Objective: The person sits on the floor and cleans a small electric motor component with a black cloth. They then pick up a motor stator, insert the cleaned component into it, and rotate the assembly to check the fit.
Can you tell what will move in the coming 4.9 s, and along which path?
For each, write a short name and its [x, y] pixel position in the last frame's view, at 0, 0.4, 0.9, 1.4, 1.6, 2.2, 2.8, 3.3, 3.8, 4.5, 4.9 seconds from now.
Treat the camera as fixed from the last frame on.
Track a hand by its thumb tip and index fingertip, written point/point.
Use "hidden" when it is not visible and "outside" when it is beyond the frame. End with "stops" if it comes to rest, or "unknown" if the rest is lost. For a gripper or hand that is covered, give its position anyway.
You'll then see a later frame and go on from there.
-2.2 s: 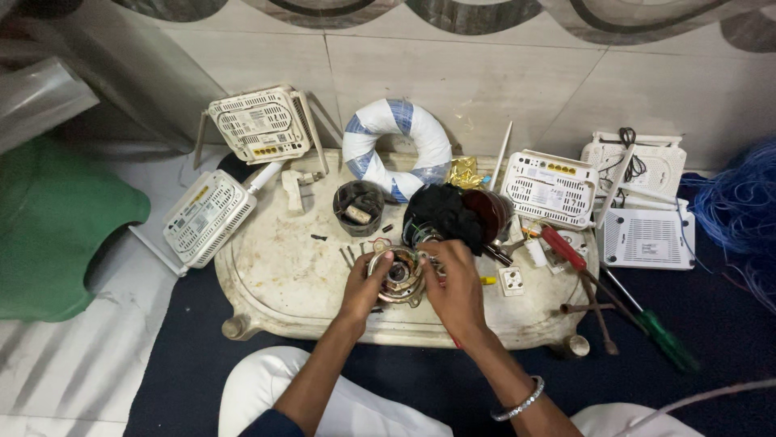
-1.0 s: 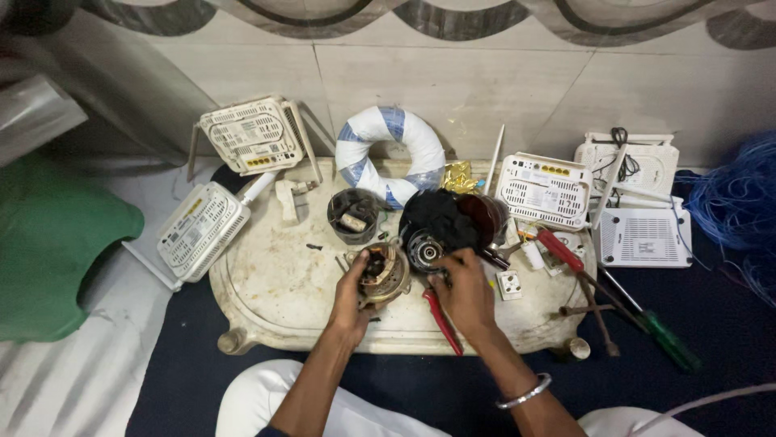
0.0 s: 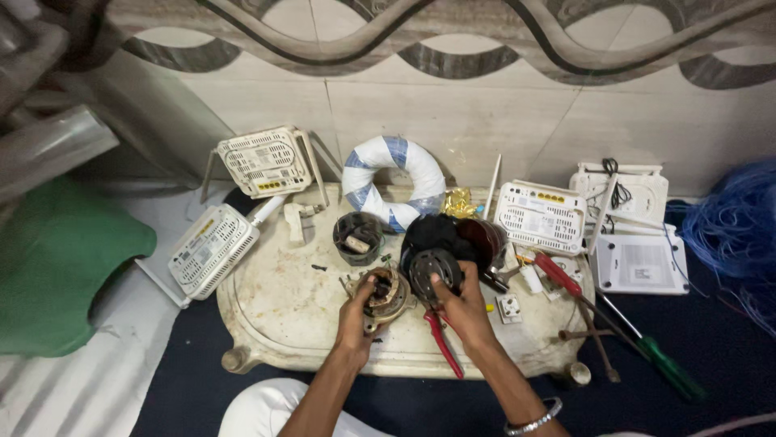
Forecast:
right hand: [434, 277]/[443, 273] [431, 283]/[440, 278] [439, 282]/[443, 283] [441, 285]/[445, 284] [441, 285]/[445, 282] [441, 288]/[445, 282] [442, 288]/[446, 283] [433, 292]/[447, 275] stops

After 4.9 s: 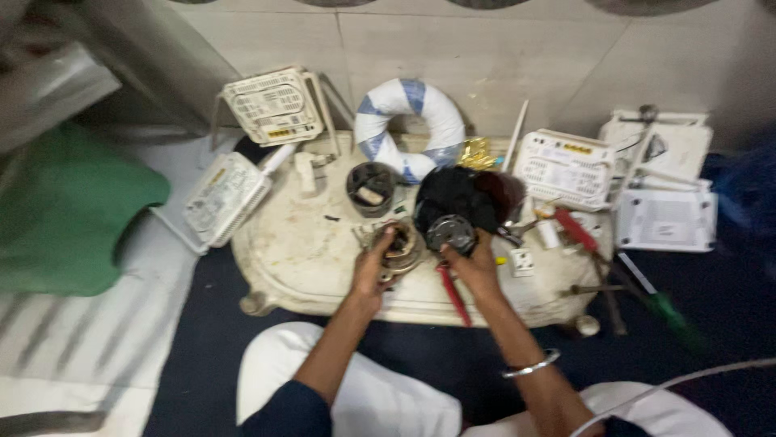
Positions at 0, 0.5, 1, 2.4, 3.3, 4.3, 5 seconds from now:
motor stator with copper windings in metal housing: [396, 248] [398, 245] [398, 246] [407, 258] [407, 260] [404, 260] [401, 261]
round black perforated motor cover: [450, 237] [450, 233] [449, 236] [457, 221] [442, 222] [424, 238] [422, 239]
left hand: [391, 231]/[396, 234] [391, 233]/[399, 232] [390, 231]/[391, 230] [413, 240]/[384, 241] [415, 240]/[383, 243] [400, 242]/[397, 240] [399, 245]/[392, 241]
right hand: [444, 246]/[470, 220] [445, 245]/[468, 224] [439, 264]/[474, 220] [480, 216]/[454, 223] [432, 245]/[460, 202] [419, 259]/[437, 221] [415, 266]/[434, 219]

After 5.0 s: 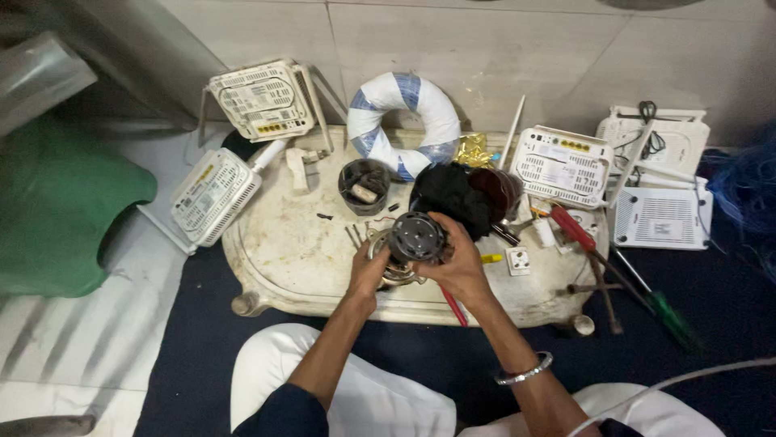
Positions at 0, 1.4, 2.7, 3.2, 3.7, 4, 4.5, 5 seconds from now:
round black perforated motor cover: [417, 238] [438, 225] [432, 223] [430, 224] [422, 229] [435, 222] [433, 222] [419, 228]
left hand: [393, 243]/[386, 239] [394, 229]/[381, 232] [416, 238]/[408, 225] [412, 235]/[403, 244] [403, 239]/[395, 244] [404, 235]/[394, 237] [402, 232]/[400, 230] [405, 242]/[401, 240]
right hand: [409, 266]/[429, 217] [440, 238]/[453, 218] [457, 223]/[432, 226] [453, 226]/[430, 225] [443, 231]/[418, 229] [463, 221]/[423, 220] [458, 221]/[424, 222] [440, 228]/[414, 230]

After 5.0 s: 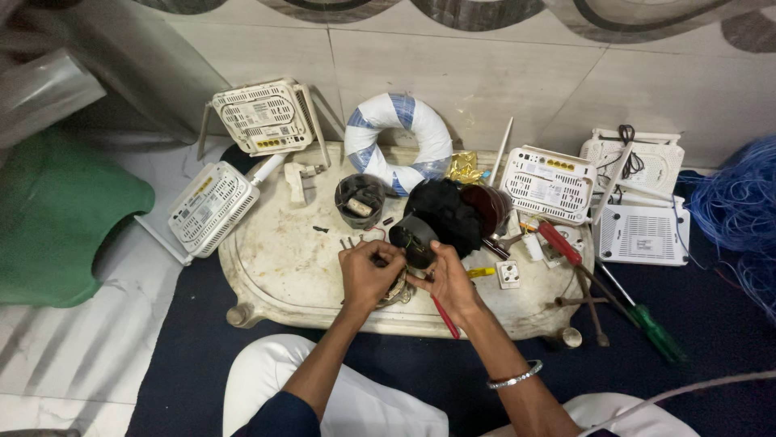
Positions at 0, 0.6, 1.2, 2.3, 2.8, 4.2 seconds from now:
round black perforated motor cover: [413, 242] [406, 247] [402, 258] [399, 262] stops
left hand: [400, 255]/[396, 253] [397, 255]/[391, 259] [399, 264]/[389, 245] [420, 292]/[394, 234] [413, 288]/[392, 238] [404, 296]/[394, 237]
right hand: [434, 242]/[409, 243] [426, 253]/[409, 248] [404, 286]/[412, 244] [415, 260]/[417, 250] [425, 249]/[425, 247] [446, 237]/[443, 237]

